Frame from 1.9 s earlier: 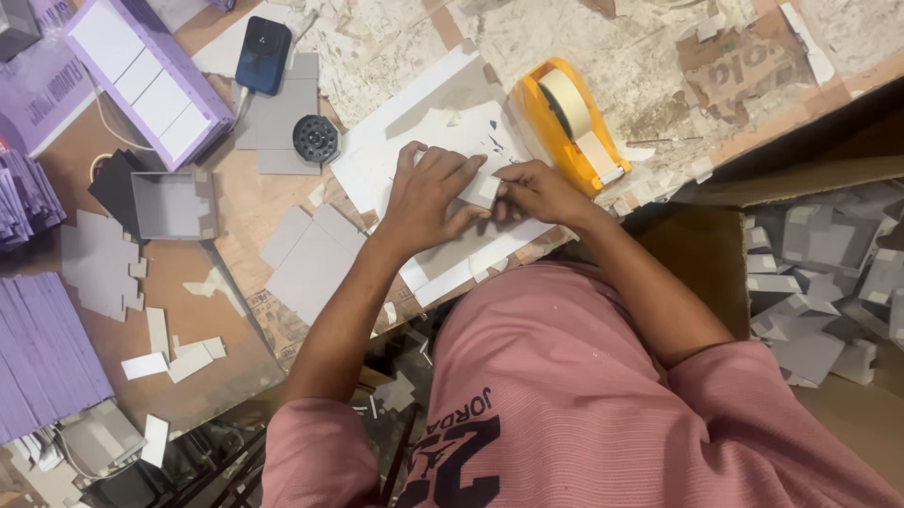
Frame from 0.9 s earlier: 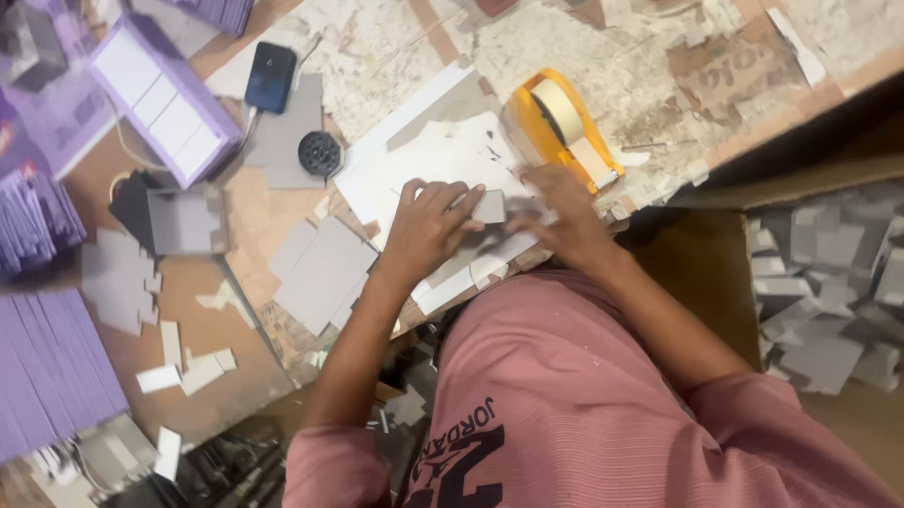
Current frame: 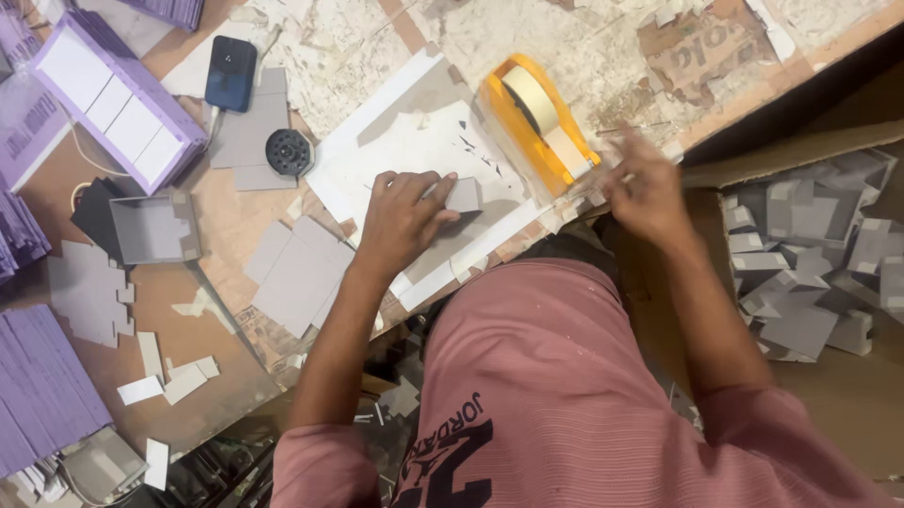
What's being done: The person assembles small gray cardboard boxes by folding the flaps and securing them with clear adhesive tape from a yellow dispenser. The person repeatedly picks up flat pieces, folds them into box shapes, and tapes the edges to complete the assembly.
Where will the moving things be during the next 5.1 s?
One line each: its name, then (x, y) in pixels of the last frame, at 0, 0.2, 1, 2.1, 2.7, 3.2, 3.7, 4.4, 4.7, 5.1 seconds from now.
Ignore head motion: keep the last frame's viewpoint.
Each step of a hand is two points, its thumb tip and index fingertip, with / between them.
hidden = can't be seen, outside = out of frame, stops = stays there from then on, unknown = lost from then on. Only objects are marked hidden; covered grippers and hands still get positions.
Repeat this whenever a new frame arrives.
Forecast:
strip of adhesive tape: hidden hidden (583, 171) (473, 191) (472, 186) (472, 179) (480, 173) (478, 191) (480, 194) (474, 218)
left hand: (457, 217)/(453, 177) (456, 217)/(453, 178) (454, 216)/(449, 177) (456, 216)/(453, 175) (458, 218)/(454, 176) (461, 219)/(450, 174) (457, 210)/(434, 166) (454, 237)/(459, 201) stops
right hand: (612, 180)/(609, 181) (648, 145)/(656, 119) (597, 186)/(613, 134) (481, 188)/(492, 133) (476, 194)/(484, 138) (471, 193)/(470, 156) (477, 183)/(488, 151) (471, 232)/(472, 191) (467, 227)/(473, 182) (482, 218)/(476, 217)

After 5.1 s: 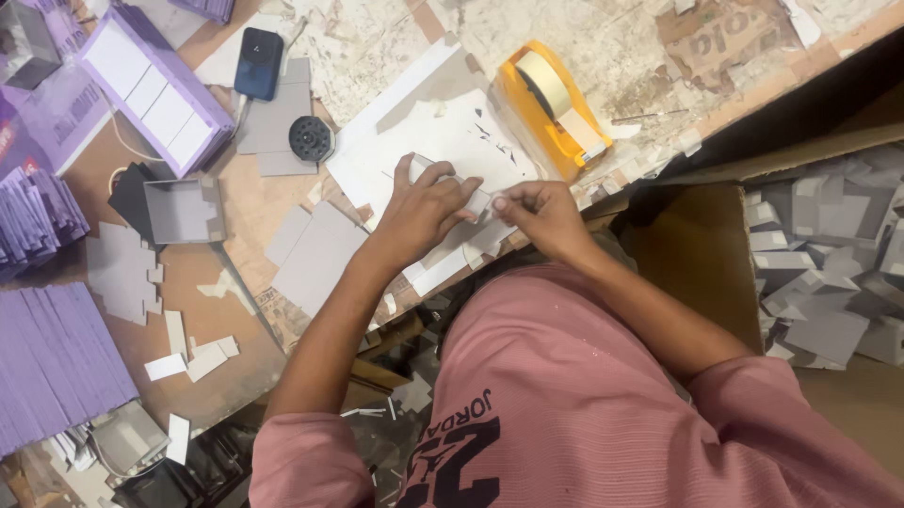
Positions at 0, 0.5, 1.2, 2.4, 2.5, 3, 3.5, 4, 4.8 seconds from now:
gray cardboard box: (458, 193) (448, 194) (512, 188) hidden hidden hidden hidden hidden hidden
gray cardboard box blank: (315, 257) (315, 257) (315, 257) (433, 213) (440, 203) (434, 182) (445, 183) stops
left hand: (472, 219)/(479, 181) (470, 219)/(479, 176) (442, 216)/(420, 174) (396, 281)/(313, 182) (378, 263)/(321, 177) (394, 197)/(393, 177) (455, 199)/(451, 166) stops
right hand: (499, 205)/(494, 204) (477, 205)/(492, 215) (585, 232)/(564, 213) (495, 185)/(481, 163) (486, 191)/(480, 158) (480, 187)/(453, 156) (475, 192)/(450, 160) (467, 198)/(453, 152) (631, 183)/(631, 183)

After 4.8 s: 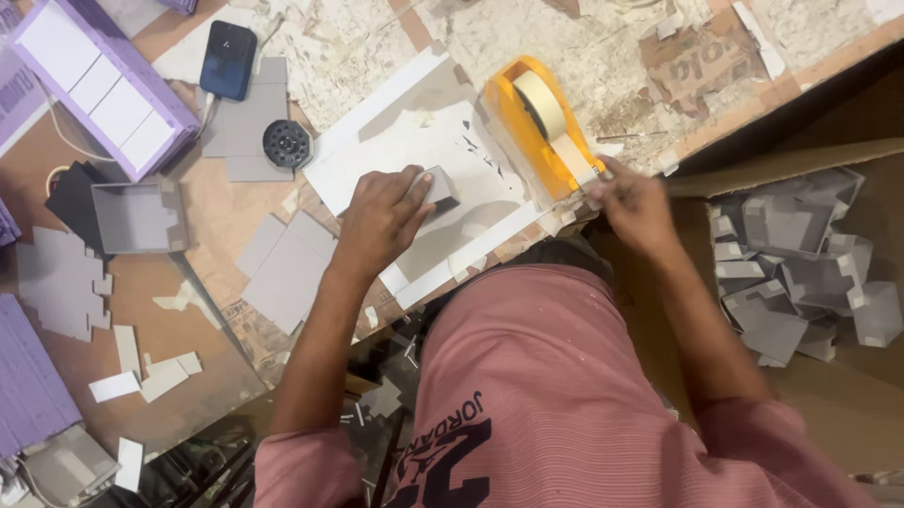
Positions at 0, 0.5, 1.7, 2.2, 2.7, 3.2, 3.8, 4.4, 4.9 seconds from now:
strip of adhesive tape: (588, 178) (600, 120) (450, 128) (423, 142) (448, 156) (473, 171) (460, 161) (449, 204) hidden
left hand: (430, 211)/(427, 179) (427, 211)/(426, 179) (429, 214)/(423, 184) (426, 210)/(401, 153) (412, 174)/(370, 137) (433, 244)/(434, 187) (431, 230)/(433, 186) (433, 224)/(434, 181) (428, 224)/(429, 162)
right hand: (602, 193)/(602, 193) (567, 152)/(594, 105) (439, 187)/(445, 115) (426, 184)/(414, 136) (439, 223)/(449, 159) (454, 198)/(460, 167) (438, 199)/(447, 162) (454, 201)/(455, 210) (425, 200)/(451, 212)

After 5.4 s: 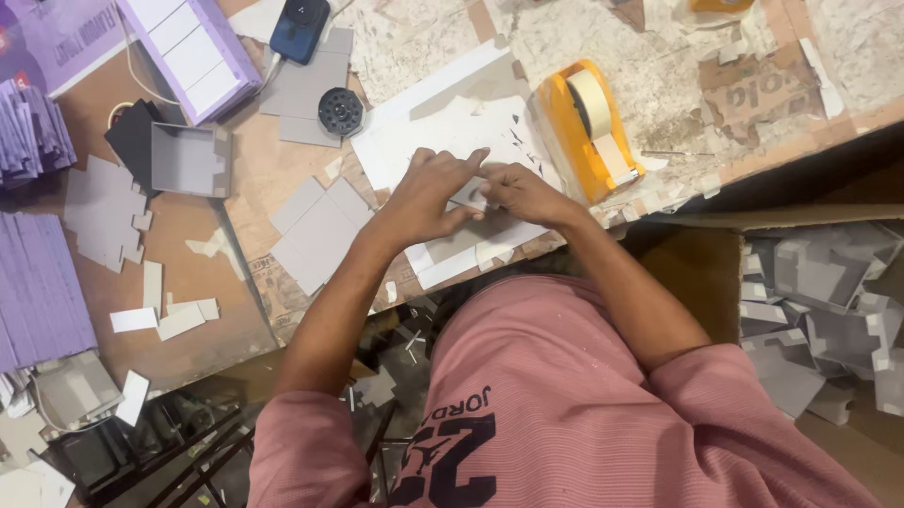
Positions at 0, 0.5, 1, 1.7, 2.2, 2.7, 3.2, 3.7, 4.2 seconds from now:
gray cardboard box blank: (460, 192) (461, 190) (828, 221) hidden hidden hidden hidden hidden hidden
gray cardboard box blank: (321, 233) (321, 233) (329, 239) (410, 215) (446, 195) (460, 193) (472, 191) stops
left hand: (477, 220)/(486, 148) (473, 220)/(484, 155) (374, 243)/(338, 181) (387, 288)/(298, 193) (422, 215)/(409, 177) (459, 205)/(462, 183) (483, 211)/(487, 183) stops
right hand: (477, 187)/(487, 205) (496, 196)/(483, 196) (801, 331)/(807, 299) (526, 241)/(530, 195) (489, 199)/(485, 163) (488, 208)/(476, 175) (479, 210)/(479, 170) (610, 171)/(625, 151) (638, 197)/(636, 197)

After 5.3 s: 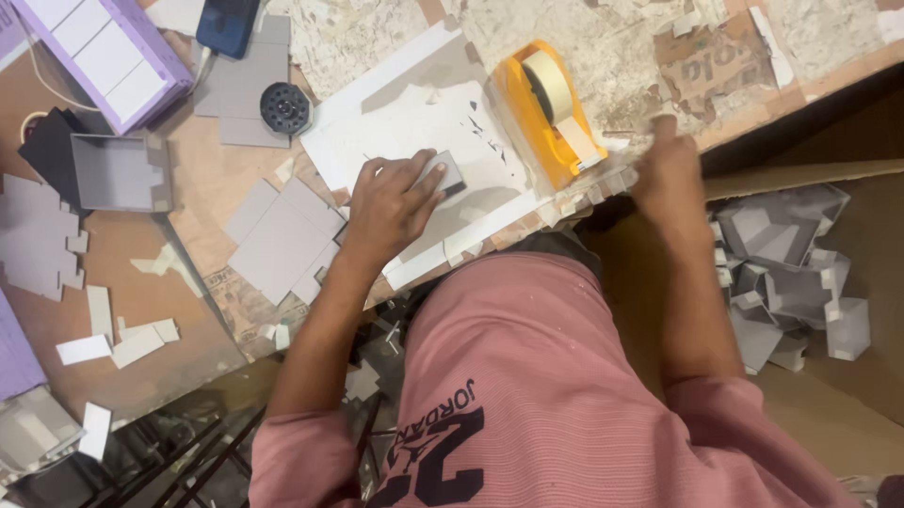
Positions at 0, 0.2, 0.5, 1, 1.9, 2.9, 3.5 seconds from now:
gray cardboard box blank: (427, 178) (425, 178) (427, 180) (433, 181) (442, 167) (432, 204) (423, 198)
strip of adhesive tape: (656, 133) (670, 127) (480, 123) (471, 123) (459, 123) (472, 203) (468, 159)
left hand: (441, 198)/(441, 172) (442, 200)/(441, 171) (446, 197)/(441, 171) (449, 200)/(434, 151) (444, 196)/(433, 146) (441, 153)/(408, 123) (436, 231)/(449, 187)
right hand: (643, 161)/(656, 125) (626, 152)/(665, 108) (472, 167)/(474, 113) (451, 172)/(452, 121) (456, 144)/(448, 122) (453, 240)/(463, 197) (449, 202)/(458, 157)

